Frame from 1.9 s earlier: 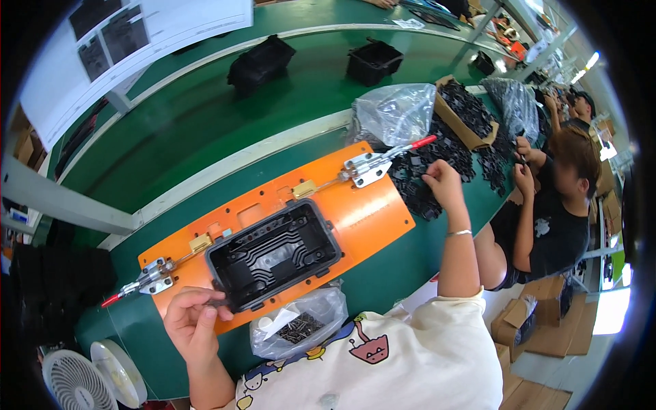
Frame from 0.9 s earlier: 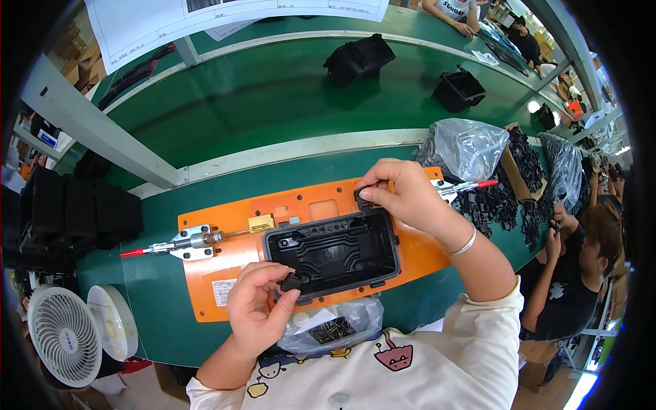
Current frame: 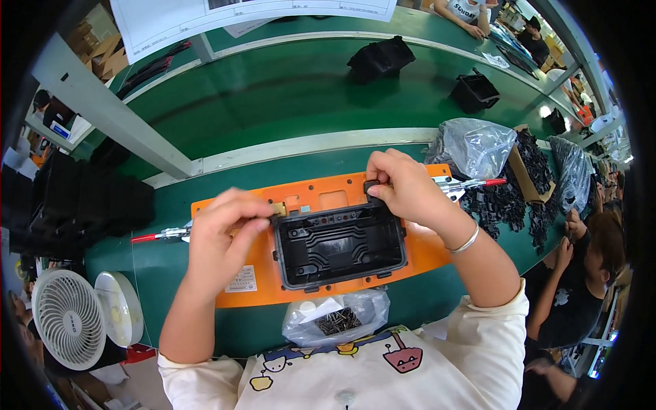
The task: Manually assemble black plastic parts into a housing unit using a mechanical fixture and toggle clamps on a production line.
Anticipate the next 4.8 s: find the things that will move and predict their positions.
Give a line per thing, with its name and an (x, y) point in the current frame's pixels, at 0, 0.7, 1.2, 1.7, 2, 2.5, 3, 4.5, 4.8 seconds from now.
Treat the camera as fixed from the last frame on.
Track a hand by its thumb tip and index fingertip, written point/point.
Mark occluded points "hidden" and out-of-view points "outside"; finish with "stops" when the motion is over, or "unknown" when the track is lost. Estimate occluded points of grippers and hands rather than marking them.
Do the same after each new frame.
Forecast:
black plastic latch clip: (275, 215) (293, 206) (292, 208) (297, 207) (294, 198) stops
left hand: (260, 221)/(268, 207) (296, 199)/(297, 196) (297, 196)/(291, 192) (297, 202)/(293, 198) (293, 202)/(297, 184) (331, 340)/(334, 326) (322, 337)/(329, 329) (128, 250)/(136, 243) (90, 217)/(104, 223)
right hand: (375, 188)/(378, 177) (375, 213)/(381, 186) (376, 213)/(379, 186) (375, 212)/(380, 186) (368, 224)/(377, 183) (361, 332)/(357, 324) (365, 329)/(358, 325) (319, 233)/(303, 210) (319, 230)/(302, 206)

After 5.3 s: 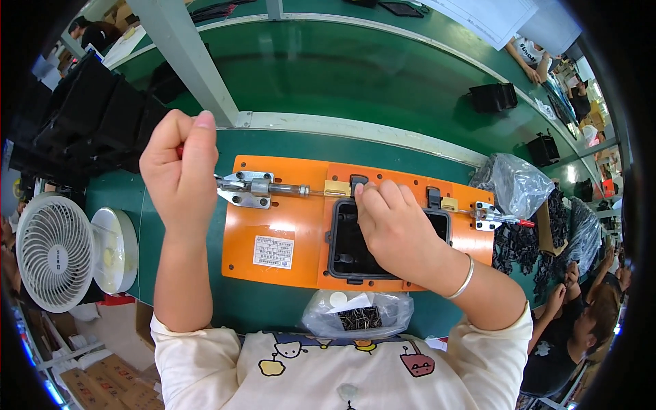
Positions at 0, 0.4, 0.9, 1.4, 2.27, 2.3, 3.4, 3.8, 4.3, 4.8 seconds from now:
black plastic housing: (385, 241) (385, 241) (385, 241) (385, 241) (385, 241) (385, 241) (385, 241) (385, 241) (385, 241) (411, 255)
black plastic latch clip: (434, 197) (434, 197) (434, 197) (434, 197) (430, 194) (431, 193) (432, 193) (434, 194) (443, 202) (480, 202)
black plastic latch clip: (358, 183) (359, 185) (362, 186) (362, 186) (362, 186) (362, 186) (362, 186) (362, 186) (362, 186) (376, 183)
red-handled toggle clamp: (226, 183) (233, 184) (239, 185) (218, 184) stops
red-handled toggle clamp: (500, 217) (500, 217) (500, 217) (489, 216) (504, 218) (504, 218) (506, 219) (483, 214) (507, 222) (509, 221)
left hand: (207, 117)/(198, 156) (300, 151)/(275, 175) (239, 156)/(225, 159) (414, 219)/(416, 199) (420, 216)/(428, 213) (420, 216)/(427, 213) (423, 213)/(427, 209) (424, 214)/(428, 210) (352, 233)/(330, 227) (340, 268)/(302, 275)
right hand: (370, 225)/(365, 203) (370, 223)/(364, 199) (400, 222)/(402, 180) (529, 218)/(523, 217) (563, 208)/(557, 206) (565, 208)/(557, 208) (543, 181)/(532, 198) (476, 184)/(482, 205) (560, 212)/(557, 216) (459, 254)/(483, 265)

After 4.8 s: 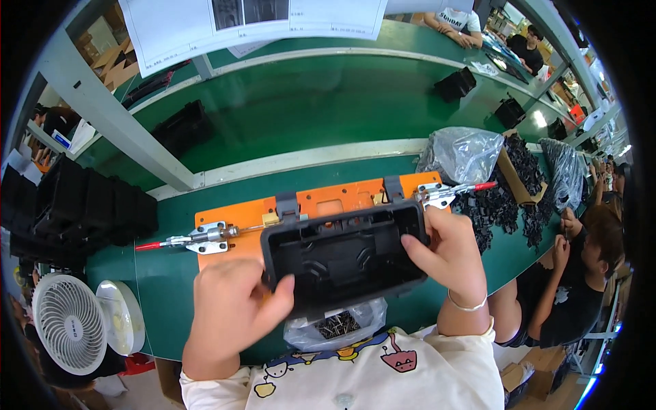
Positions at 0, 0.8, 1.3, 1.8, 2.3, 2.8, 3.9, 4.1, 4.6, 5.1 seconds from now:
black plastic housing: (344, 256) (314, 133) (347, 90) stops
black plastic housing: (184, 128) (184, 128) (188, 131) (313, 243) (332, 247) (336, 250) stops
black plastic latch clip: hidden hidden hidden hidden hidden (466, 236) (386, 241) (382, 242) (389, 233) (366, 195)
black plastic latch clip: hidden hidden hidden hidden hidden hidden (308, 267) (304, 261) (291, 258) (268, 263)
left hand: (285, 284)/(255, 297) (263, 142)/(264, 151) (219, 144)/(202, 131) (234, 281)/(275, 248) (289, 279)/(287, 236) (294, 278)/(288, 257) (313, 273)/(307, 236) (306, 269)/(302, 252) (284, 264)/(275, 237) (262, 269)/(255, 262)
right hand: (405, 241)/(432, 243) (420, 244)/(434, 208) (426, 217)/(437, 199) (367, 259)/(367, 219) (354, 285)/(351, 264) (457, 237)/(466, 230) (389, 244)/(385, 224) (387, 246)/(390, 231) (391, 234)/(388, 208) (368, 192)/(370, 187)

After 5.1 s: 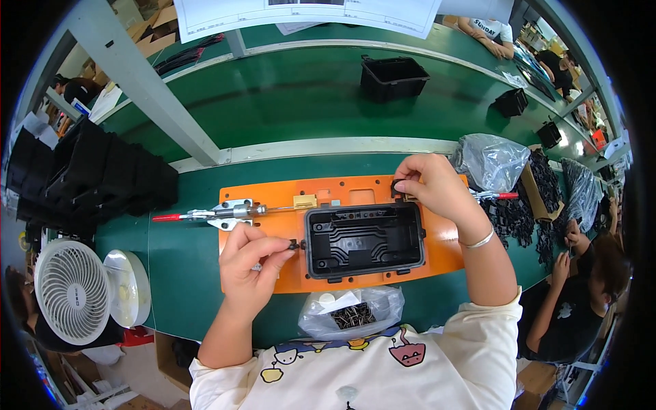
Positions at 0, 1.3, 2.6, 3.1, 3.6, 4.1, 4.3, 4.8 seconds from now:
black plastic latch clip: (293, 245) (340, 253) (330, 194) stops
left hand: (289, 250)/(283, 242) (330, 260)/(326, 227) (322, 255)/(319, 243) (337, 327)/(339, 320) (312, 249)/(312, 243) (296, 216)/(304, 200) (290, 225)/(301, 199) (284, 230)/(303, 205)
right hand: (400, 185)/(402, 181) (348, 262)/(345, 234) (331, 188)/(339, 166) (370, 322)/(366, 317) (421, 202)/(418, 192) (412, 224)/(414, 184) (367, 234)/(361, 190) (338, 229)/(328, 194)

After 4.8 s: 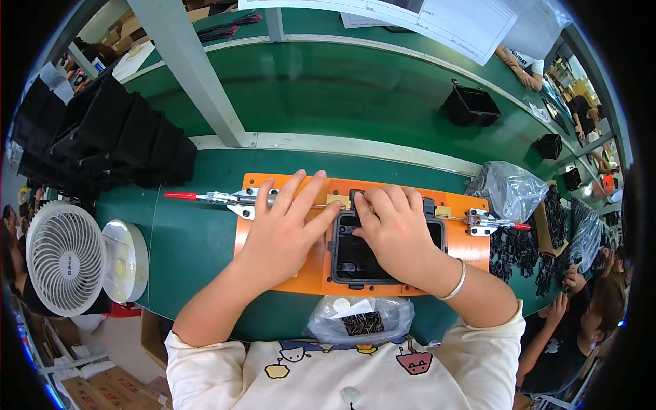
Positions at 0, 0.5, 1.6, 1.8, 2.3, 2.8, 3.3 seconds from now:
red-handled toggle clamp: (220, 199) (226, 198) (227, 198) (228, 198) (261, 196) (283, 195) (237, 198)
left hand: (307, 227)/(332, 204) (161, 181)/(169, 179) (144, 155)/(156, 168) (147, 154)/(158, 168) (253, 161)/(250, 174) (287, 179)/(282, 181) (366, 218)/(368, 202)
right hand: (362, 234)/(359, 198) (366, 235)/(361, 202) (358, 203)/(368, 191) (360, 201)/(366, 193) (361, 202)/(367, 190) (361, 202)/(368, 189) (521, 234)/(519, 233)

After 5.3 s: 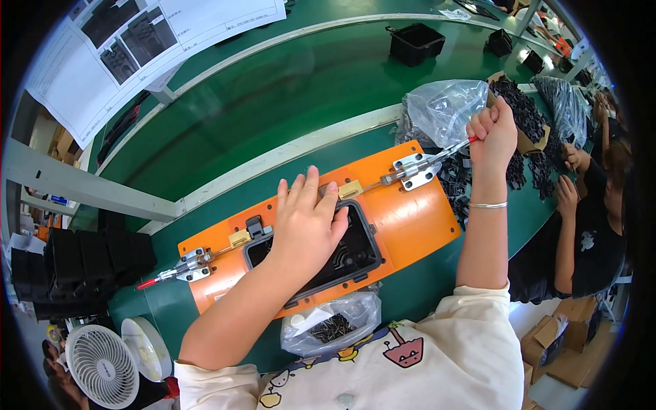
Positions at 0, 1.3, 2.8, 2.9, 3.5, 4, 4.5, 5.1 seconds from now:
black plastic housing: (316, 252) (316, 252) (316, 252) (316, 252) (301, 259) (304, 260) (253, 114) (232, 102)
black plastic latch clip: (326, 192) hidden (334, 193) (334, 193) (337, 208) (334, 221) hidden hidden
black plastic latch clip: (254, 225) (254, 225) (254, 225) (254, 225) (250, 243) (238, 238) hidden hidden
red-handled toggle clamp: (437, 159) (413, 168) (436, 160) stops
left hand: (338, 211)/(329, 185) (339, 209)/(331, 183) (259, 293)/(231, 294) (264, 294)/(235, 296) (258, 289)/(241, 298) (244, 281)/(243, 253) (235, 117)/(236, 126) (151, 168)/(142, 173)
right hand: (498, 95)/(495, 116) (414, 109)/(428, 135) (471, 151)/(473, 157) (447, 174)/(453, 177) (366, 241)/(394, 242) (369, 280)/(409, 287) (486, 398)/outside (445, 373)/(485, 392)

